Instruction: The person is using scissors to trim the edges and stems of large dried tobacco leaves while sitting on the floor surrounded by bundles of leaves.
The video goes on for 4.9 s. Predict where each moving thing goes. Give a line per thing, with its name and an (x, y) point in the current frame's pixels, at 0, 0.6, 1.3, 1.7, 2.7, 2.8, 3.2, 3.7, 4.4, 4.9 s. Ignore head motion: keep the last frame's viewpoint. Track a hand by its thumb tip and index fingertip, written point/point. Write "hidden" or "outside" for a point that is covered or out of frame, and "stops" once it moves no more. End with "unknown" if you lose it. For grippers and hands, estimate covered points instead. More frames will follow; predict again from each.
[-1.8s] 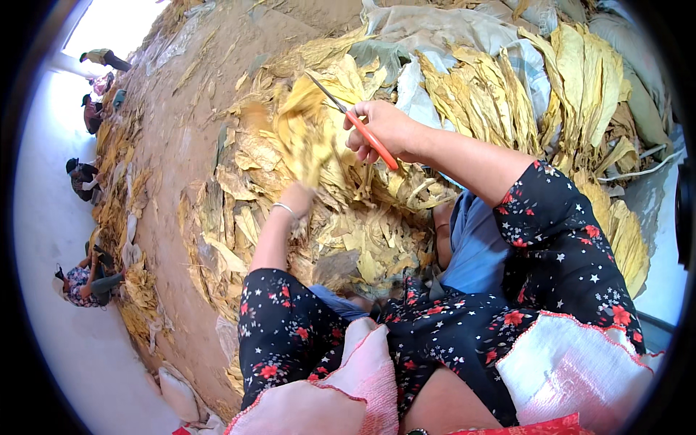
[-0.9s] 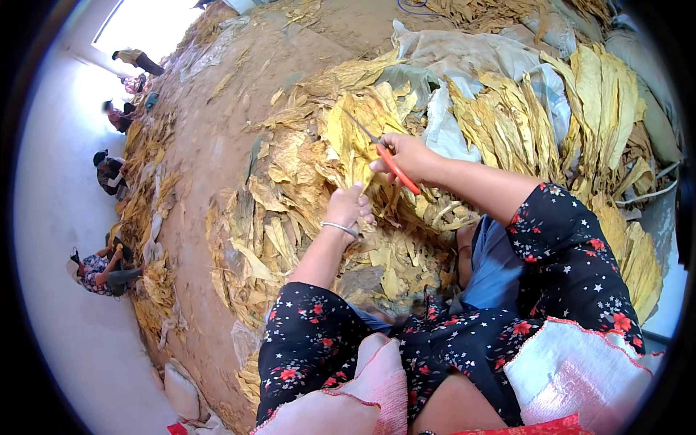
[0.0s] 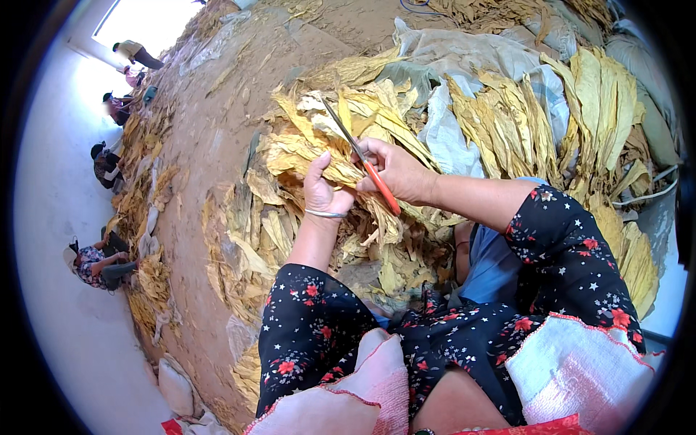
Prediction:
orange-handled scissors: (363, 159) (365, 150) (367, 101) (372, 95) (372, 149) (362, 168) (353, 160) (356, 150) (362, 137) (392, 102)
bunch of dried yellow tobacco leaves: (332, 163) (272, 158) (312, 154) (318, 159) (267, 164) (268, 165) (280, 161) (289, 155) (288, 162) (292, 169)
left hand: (327, 150)/(351, 138) (306, 161)/(301, 154) (345, 173)/(341, 164) (320, 169)/(329, 152) (285, 164)/(283, 160) (283, 161)/(282, 156) (301, 155)/(297, 148) (314, 157)/(307, 150) (310, 160)/(305, 152) (311, 174)/(310, 168)
right hand: (359, 187)/(353, 160) (348, 170)/(365, 143) (353, 122)/(354, 106) (365, 119)/(353, 101) (358, 164)/(362, 149) (350, 184)/(359, 168) (336, 176)/(349, 167) (332, 158)/(352, 160) (340, 139)/(356, 156) (373, 87)/(376, 105)

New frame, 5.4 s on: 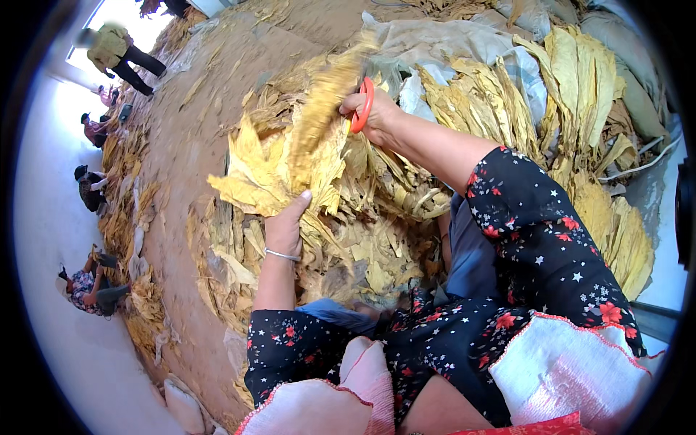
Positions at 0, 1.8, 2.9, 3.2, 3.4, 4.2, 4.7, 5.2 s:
orange-handled scissors: (362, 100) (334, 151) (359, 106) (382, 80) (383, 98) (304, 192) (299, 168) (340, 196)
bunch of dried yellow tobacco leaves: (294, 174) (248, 176) (278, 170) (259, 184) (246, 195) (259, 184) (263, 171) (234, 191)
left hand: (306, 195)/(301, 182) (267, 183)/(259, 178) (291, 195)/(279, 174) (271, 202)/(264, 181) (261, 206)/(258, 189) (278, 176)/(284, 170) (215, 174)/(243, 147) (244, 178)/(244, 175)
right hand: (341, 104)/(340, 95) (320, 165)/(332, 166) (328, 111)/(338, 102) (357, 81)/(367, 68) (382, 114)/(382, 103) (294, 204)/(305, 178) (299, 197)/(298, 182) (325, 210)/(319, 190)

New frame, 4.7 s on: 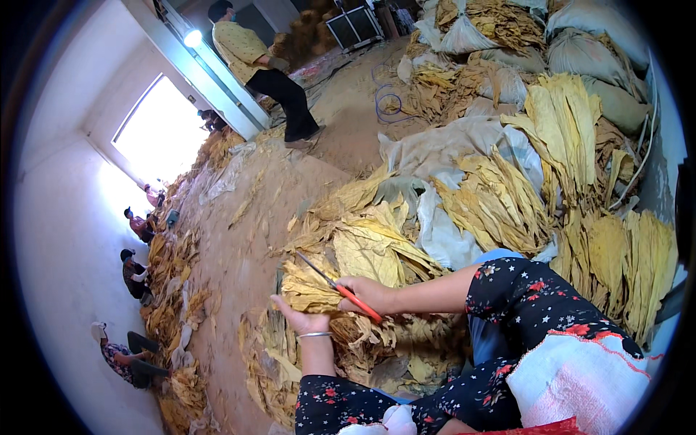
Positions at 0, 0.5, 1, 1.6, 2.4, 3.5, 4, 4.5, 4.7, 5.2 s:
orange-handled scissors: (339, 288) (373, 307) (369, 265) (352, 262) (362, 263) (357, 258) (358, 247) (358, 249) (347, 257) (361, 266)
bunch of dried yellow tobacco leaves: (313, 291) (290, 306) (288, 298) (332, 301) (328, 302) (338, 296) (338, 294) (336, 293) (329, 295) (339, 294)
left hand: (276, 292)/(295, 274) (298, 297)/(297, 294) (315, 320)/(304, 311) (338, 329)/(341, 313) (331, 333)/(326, 316) (331, 332)/(330, 330) (333, 333)/(324, 334) (339, 316)/(334, 315) (342, 309)/(339, 305) (338, 312)/(336, 299)
right hand: (341, 309)/(340, 298) (362, 317)/(357, 304) (365, 282)/(361, 269) (350, 283)/(347, 255) (355, 277)/(355, 255) (366, 278)/(356, 263) (363, 272)/(354, 256) (362, 271)/(351, 258) (352, 273)/(342, 262) (359, 275)/(353, 272)

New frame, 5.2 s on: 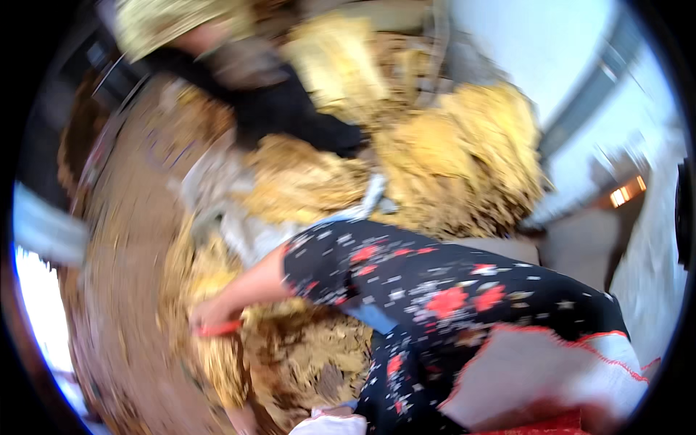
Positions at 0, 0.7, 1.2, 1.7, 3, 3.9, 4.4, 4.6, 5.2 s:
orange-handled scissors: (212, 330) (175, 297) (195, 346) (194, 345) (175, 301) (196, 378) (226, 383) (225, 377) (216, 368)
bunch of dried yellow tobacco leaves: (222, 364) (216, 377) (201, 385) (204, 386) (199, 395) (185, 419) (207, 411) (214, 399) (197, 421)
left hand: (239, 377)/(228, 367) (246, 398)/(225, 387) (232, 393)/(213, 388) (231, 393)/(214, 388) (229, 411)/(215, 408) (219, 400)/(220, 393) (201, 395)/(200, 391) (198, 395)/(194, 386) (202, 403)/(198, 395)
right hand: (217, 339)/(211, 340) (186, 322)/(177, 308) (202, 364)/(193, 335) (200, 367)/(189, 338) (173, 322)/(181, 312) (204, 383)/(196, 366) (248, 408)/(223, 376) (249, 398)/(226, 380) (222, 388)/(214, 370)

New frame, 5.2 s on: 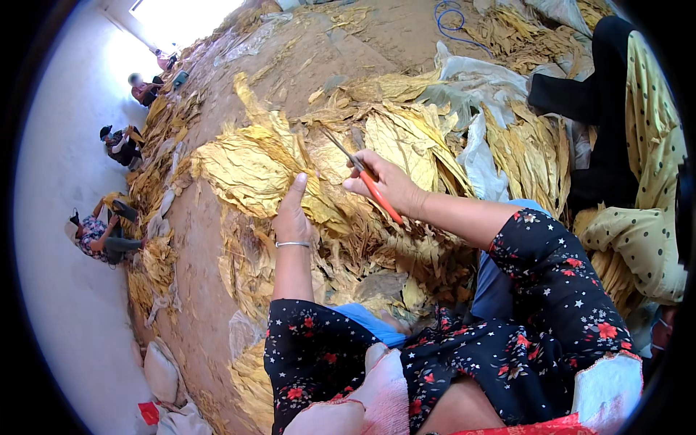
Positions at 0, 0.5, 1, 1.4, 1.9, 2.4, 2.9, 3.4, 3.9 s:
orange-handled scissors: (362, 174) (357, 156) (363, 142) (382, 141) (347, 197) (375, 222) (359, 202) (357, 212) (366, 146)
bunch of dried yellow tobacco leaves: (272, 177) (289, 167) (291, 168) (296, 180) (310, 190) (326, 209) (329, 190) (307, 187) (332, 168)
left hand: (302, 174)/(303, 167) (329, 190)/(316, 174) (321, 197)/(314, 184) (316, 180)/(314, 176) (302, 164)/(305, 163) (237, 166)/(242, 175) (291, 172)/(328, 164) (292, 174)/(312, 165) (340, 177)/(349, 169)
right hand: (346, 188)/(354, 172) (340, 170)/(350, 163) (347, 149)/(358, 158) (358, 155)/(371, 145) (348, 210)/(344, 186) (358, 225)/(358, 234) (361, 210)/(363, 201) (352, 231)/(344, 207) (350, 172)/(355, 149)

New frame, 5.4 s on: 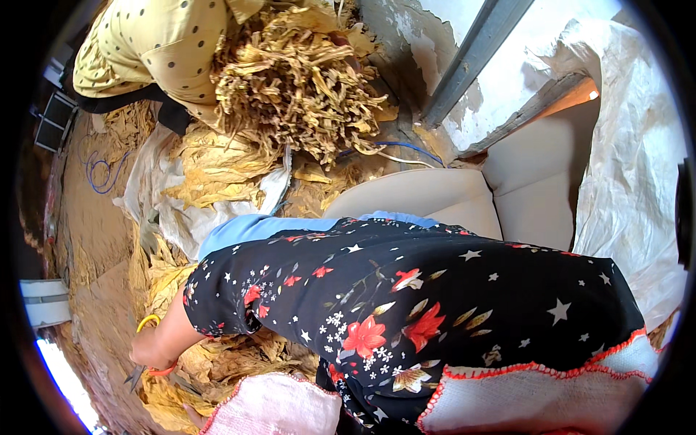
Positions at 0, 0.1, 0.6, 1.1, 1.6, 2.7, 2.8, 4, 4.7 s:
orange-handled scissors: (147, 359) (141, 357) (140, 359) (150, 364) (154, 362) (123, 350) (125, 350) (137, 368) (127, 318)
bunch of dried yellow tobacco leaves: (179, 397) (176, 397) (181, 394) (198, 395) (188, 411) (186, 408) (186, 410) (162, 402) (191, 413)
left hand: (181, 384)/(185, 374) (179, 383)/(183, 373) (165, 368)/(169, 360) (171, 379)/(173, 370) (181, 420)/(176, 405) (186, 415)/(181, 400) (187, 418)/(182, 404) (187, 408)/(178, 392) (186, 417)/(182, 406)
right hand: (159, 365)/(154, 356) (155, 363)/(148, 355) (152, 371)/(143, 360) (158, 367)/(152, 360) (164, 378)/(160, 366) (136, 372)/(128, 359) (134, 371)/(127, 359) (129, 375)/(144, 376) (116, 332)/(126, 325)

